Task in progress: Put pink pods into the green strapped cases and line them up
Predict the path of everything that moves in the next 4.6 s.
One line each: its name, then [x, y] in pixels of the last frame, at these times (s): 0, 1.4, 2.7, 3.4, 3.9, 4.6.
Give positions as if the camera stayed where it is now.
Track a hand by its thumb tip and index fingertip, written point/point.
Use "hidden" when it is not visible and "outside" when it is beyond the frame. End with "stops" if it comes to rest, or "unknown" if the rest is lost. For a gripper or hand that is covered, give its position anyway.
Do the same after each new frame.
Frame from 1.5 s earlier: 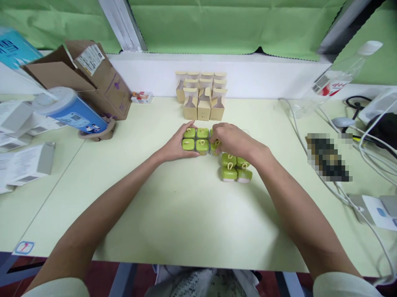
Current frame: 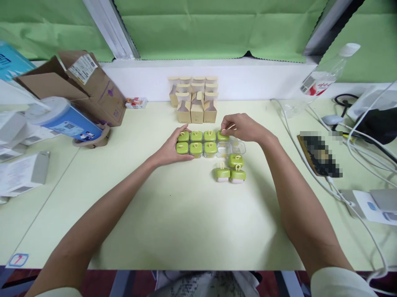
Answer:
green strapped case: [223, 174] [223, 174] [223, 174] [221, 175] [223, 154] [225, 147]
green strapped case: [236, 161] [246, 122] [235, 137] stops
left hand: [194, 159]/[189, 124] [195, 158]/[189, 124] [194, 159]/[190, 124] [186, 152]/[184, 119] [181, 136]/[184, 120] [183, 137]/[184, 121]
right hand: [224, 133]/[223, 132] [246, 110]/[252, 113] [231, 126]/[226, 125] [226, 170]/[220, 164] [226, 161]/[217, 156] [226, 150]/[215, 144]

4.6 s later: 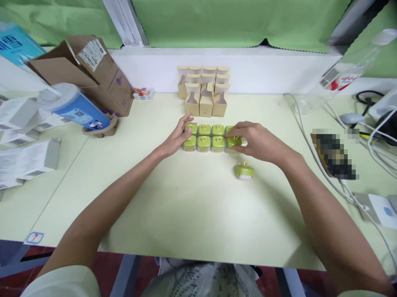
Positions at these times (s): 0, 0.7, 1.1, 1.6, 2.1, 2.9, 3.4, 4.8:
green strapped case: [244, 172] [244, 172] [244, 172] [243, 171] [254, 139] [247, 144] stops
right hand: [235, 145]/[224, 138] [234, 145]/[228, 144] [236, 144]/[227, 143] [246, 174]/[243, 170] [257, 144]/[247, 138] [246, 143]/[243, 132] [245, 119]/[244, 103] [276, 104]/[267, 89]

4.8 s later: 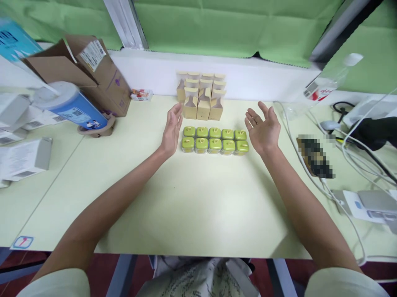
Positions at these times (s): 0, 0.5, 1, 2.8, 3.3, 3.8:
left hand: [171, 113]/[183, 103] [180, 116]/[191, 117] [176, 116]/[188, 117] [170, 129]/[167, 131] [180, 124]/[179, 126] [187, 120]/[187, 123]
right hand: [268, 111]/[260, 97] [254, 120]/[240, 115] [261, 120]/[240, 121] [246, 125]/[242, 128] unknown

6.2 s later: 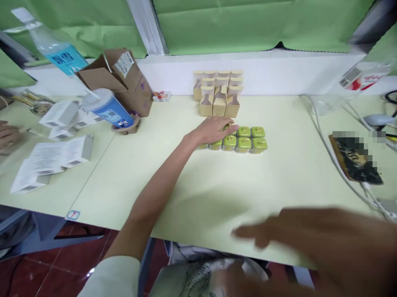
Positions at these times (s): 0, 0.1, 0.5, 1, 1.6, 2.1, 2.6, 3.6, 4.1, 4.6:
green strapped case: [203, 129] [203, 129] [203, 129] [203, 129] [203, 129] [201, 126] [197, 112] [196, 170] stops
green strapped case: [202, 146] [202, 146] [202, 146] [202, 146] [202, 146] [199, 140] [194, 132] [192, 187] stops
green strapped case: [216, 129] [216, 129] [216, 129] [216, 129] [216, 129] hidden hidden hidden [213, 127] [214, 121]
left hand: [239, 128]/[233, 129] [239, 128]/[232, 129] [235, 150]/[237, 125] [231, 152]/[235, 127] [205, 153]/[211, 117] [205, 150]/[208, 121] [205, 149]/[209, 124] [204, 152]/[203, 111] [216, 152]/[217, 108] unknown

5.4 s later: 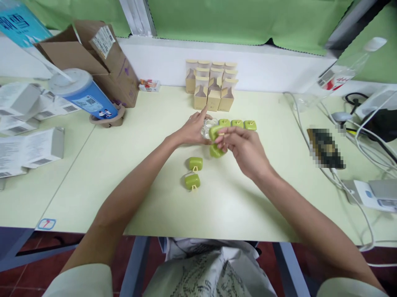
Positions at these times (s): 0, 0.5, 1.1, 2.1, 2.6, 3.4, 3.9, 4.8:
green strapped case: [215, 133] [210, 158] stops
green strapped case: [217, 150] [213, 173] stops
green strapped case: [224, 123] [224, 123] [224, 123] [241, 109] [224, 155] [226, 166] stops
green strapped case: [225, 137] [225, 137] [225, 137] [242, 130] [230, 168] [233, 182] stops
green strapped case: [237, 125] [237, 125] [237, 125] [237, 125] [237, 125] [240, 121] [252, 113] [240, 161]
green strapped case: [238, 138] [238, 138] [238, 138] [238, 138] [238, 138] [241, 135] [253, 130] [246, 179]
left hand: [211, 145]/[214, 103] [204, 148]/[209, 104] [212, 145]/[214, 99] [225, 146]/[231, 99] [222, 146]/[231, 103] [240, 149]/[245, 96] [240, 149]/[244, 97] [249, 149]/[254, 100]
right hand: [222, 138]/[219, 133] [228, 154]/[223, 148] [231, 118]/[231, 110] [246, 115]/[242, 114] [232, 160]/[230, 157] [245, 120]/[244, 118] [259, 113]/[257, 111] [266, 120]/[259, 114]

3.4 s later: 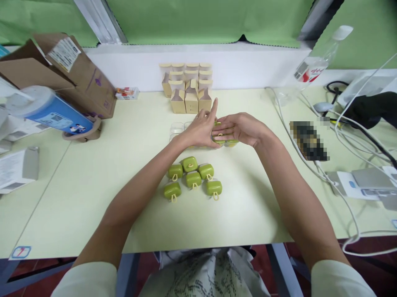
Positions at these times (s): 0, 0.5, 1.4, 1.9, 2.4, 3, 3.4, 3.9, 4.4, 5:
green strapped case: [176, 172] [176, 172] [176, 172] [176, 172] [176, 172] [176, 172] [176, 172] [176, 172] [176, 172] [176, 163]
green strapped case: [218, 123] [226, 115] [221, 164] [221, 164] [221, 164] [221, 164] [221, 164] [221, 164] [221, 164] hidden
green strapped case: [220, 138] [229, 132] [229, 182] stops
green strapped case: [230, 126] [230, 126] [230, 126] [233, 125] [239, 157] [237, 162] stops
green strapped case: [232, 142] [232, 142] [232, 142] [235, 136] [240, 169] [243, 178] [243, 178] [243, 178] [243, 178] hidden
left hand: [221, 151]/[220, 98] [222, 151]/[220, 98] [231, 151]/[230, 100] [230, 148]/[231, 98] [201, 128]/[191, 93] [177, 131]/[168, 115] [190, 150]/[172, 116] [188, 146]/[170, 113] unknown
right hand: [220, 123]/[219, 121] [231, 116]/[227, 114] [241, 120]/[235, 115] [239, 113]/[238, 115] [250, 166]/[244, 161] [222, 140]/[230, 117] [218, 147]/[226, 117] [216, 144]/[224, 115] [219, 141]/[229, 108] [193, 166]/[183, 160]

